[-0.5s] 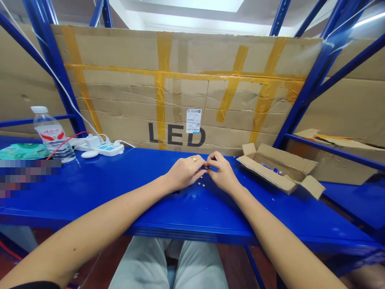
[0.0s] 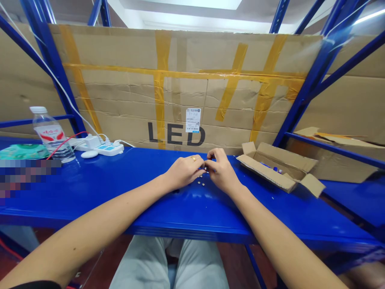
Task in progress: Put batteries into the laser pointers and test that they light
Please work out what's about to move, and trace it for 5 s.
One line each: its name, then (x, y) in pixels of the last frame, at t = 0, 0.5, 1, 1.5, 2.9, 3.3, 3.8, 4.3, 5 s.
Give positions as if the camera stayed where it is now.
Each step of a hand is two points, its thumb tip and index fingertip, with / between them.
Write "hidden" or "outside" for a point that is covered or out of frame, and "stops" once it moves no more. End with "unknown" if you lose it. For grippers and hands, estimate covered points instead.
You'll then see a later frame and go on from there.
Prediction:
silver button battery: (203, 184) (203, 184) (203, 184) (203, 184) (203, 184) (203, 184) (196, 177) hidden hidden
left hand: (206, 170)/(200, 169) (205, 169)/(204, 168) (205, 170)/(205, 169) (202, 176)/(201, 175) (202, 172)/(205, 172) (201, 181)/(201, 180) (202, 177)/(201, 177) (198, 167)/(201, 169) (198, 165)/(200, 167)
right hand: (210, 163)/(204, 168) (212, 164)/(203, 166) (210, 163)/(202, 165) (210, 163)/(205, 163) (205, 176)/(202, 176) (208, 171)/(205, 172) (208, 172)/(206, 173) (205, 172)/(203, 173) (201, 173)/(199, 174)

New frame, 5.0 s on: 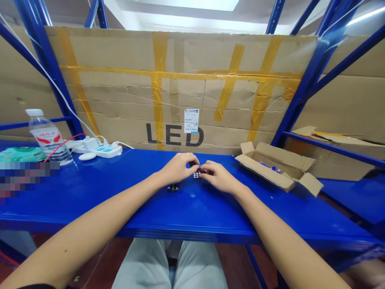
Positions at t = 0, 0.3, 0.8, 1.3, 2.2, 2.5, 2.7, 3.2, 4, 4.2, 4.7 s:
red laser pointer: (204, 170) (202, 166) (201, 167) (200, 166) (196, 157) (193, 159) (185, 161) (200, 167) (194, 165) (197, 166) (200, 164)
end cap with keychain: hidden hidden hidden hidden (212, 178) (211, 177) (209, 173) (207, 172) (204, 157) (202, 158) (203, 161)
left hand: (197, 165)/(199, 168) (197, 164)/(197, 166) (198, 166)/(198, 168) (198, 165)/(199, 168) (188, 152)/(186, 153) (187, 152)/(186, 152) (188, 150)/(188, 151) (203, 169)/(203, 170) (196, 162)/(198, 162) (197, 165)/(199, 162) (198, 166)/(199, 163)
right hand: (200, 174)/(198, 175) (202, 168)/(197, 165) (203, 167)/(200, 170) (202, 166)/(203, 171) (212, 177)/(214, 179) (213, 180)/(212, 182) (210, 177)/(210, 179) (204, 166)/(206, 168) (206, 161)/(199, 158) (203, 163)/(199, 160) (202, 164)/(200, 163)

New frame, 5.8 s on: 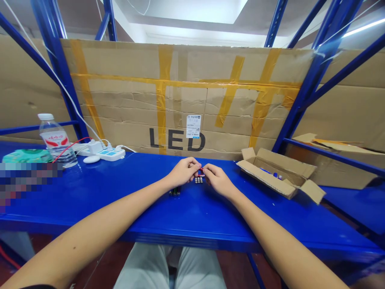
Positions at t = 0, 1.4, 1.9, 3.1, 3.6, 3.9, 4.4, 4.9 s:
red laser pointer: (201, 170) (211, 164) (210, 164) (213, 164) (213, 164) (213, 163) (212, 163) (210, 166)
left hand: (203, 165)/(200, 169) (180, 145)/(194, 151) stops
right hand: (203, 169)/(203, 176) (215, 164)/(214, 170) (215, 164)/(213, 170) (216, 164)/(217, 171) (216, 163)/(218, 171) (217, 162)/(218, 171) (215, 162)/(217, 171) (214, 166)/(216, 173)

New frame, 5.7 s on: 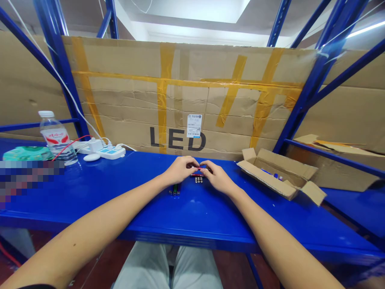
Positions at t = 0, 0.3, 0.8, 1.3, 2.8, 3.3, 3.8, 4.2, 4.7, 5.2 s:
blue-purple laser pointer: (179, 189) (179, 189) (179, 189) (179, 189) (188, 193) (198, 188) (206, 192) (207, 192) (208, 191) (206, 179)
left hand: (199, 168)/(201, 168) (194, 166)/(197, 166) (192, 170)/(197, 172) (193, 171)/(197, 174) (184, 179)/(182, 175) (195, 188)/(193, 180) (196, 182)/(195, 187) (190, 182)/(193, 187) (188, 180)/(190, 184) (186, 183)/(189, 185)
right hand: (202, 169)/(199, 166) (207, 165)/(206, 166) (211, 171)/(205, 172) (210, 173)/(206, 176) (190, 192)/(186, 197) (203, 198)/(206, 196) (209, 198)/(211, 196) (212, 199)/(211, 195) (211, 198)/(206, 192) (206, 187)/(206, 182)

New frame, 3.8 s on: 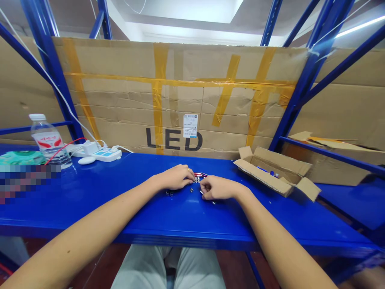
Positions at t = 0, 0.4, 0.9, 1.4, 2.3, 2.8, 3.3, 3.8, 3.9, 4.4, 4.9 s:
blue-purple laser pointer: (202, 192) (203, 191) (204, 191) (202, 179) (202, 174) stops
left hand: (193, 182)/(192, 187) (187, 183)/(190, 188) (185, 181)/(187, 184) (183, 183)/(186, 186) (196, 174)/(202, 171) (187, 186)/(190, 186) (192, 177)/(191, 178) (194, 173)/(196, 174) (192, 177)/(193, 180) (189, 187)/(189, 190) (198, 174)/(200, 174)
right hand: (206, 198)/(208, 196) (209, 199)/(208, 194) (208, 197)/(203, 192) (202, 187)/(203, 182) (200, 174)/(200, 165) (201, 174)/(201, 172) (200, 178)/(200, 175) (201, 176)/(200, 174) (201, 176)/(200, 174) (201, 177)/(200, 174) (198, 179)/(200, 177)

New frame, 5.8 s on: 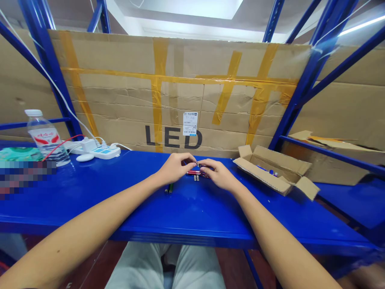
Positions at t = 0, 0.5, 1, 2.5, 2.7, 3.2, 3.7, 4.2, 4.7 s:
left hand: (195, 164)/(197, 165) (196, 168)/(196, 171) (196, 170)/(197, 172) (197, 168)/(198, 170) (199, 166)/(197, 169) (198, 166)/(197, 167) (200, 178)/(202, 158) (200, 180)/(201, 164) (201, 181)/(198, 161)
right hand: (201, 168)/(195, 166) (200, 171)/(202, 171) (197, 174)/(201, 170) (198, 172)/(201, 168) (203, 170)/(204, 168) (203, 169)/(203, 167) (198, 164)/(201, 167) (197, 166)/(199, 168) (214, 181)/(218, 182)

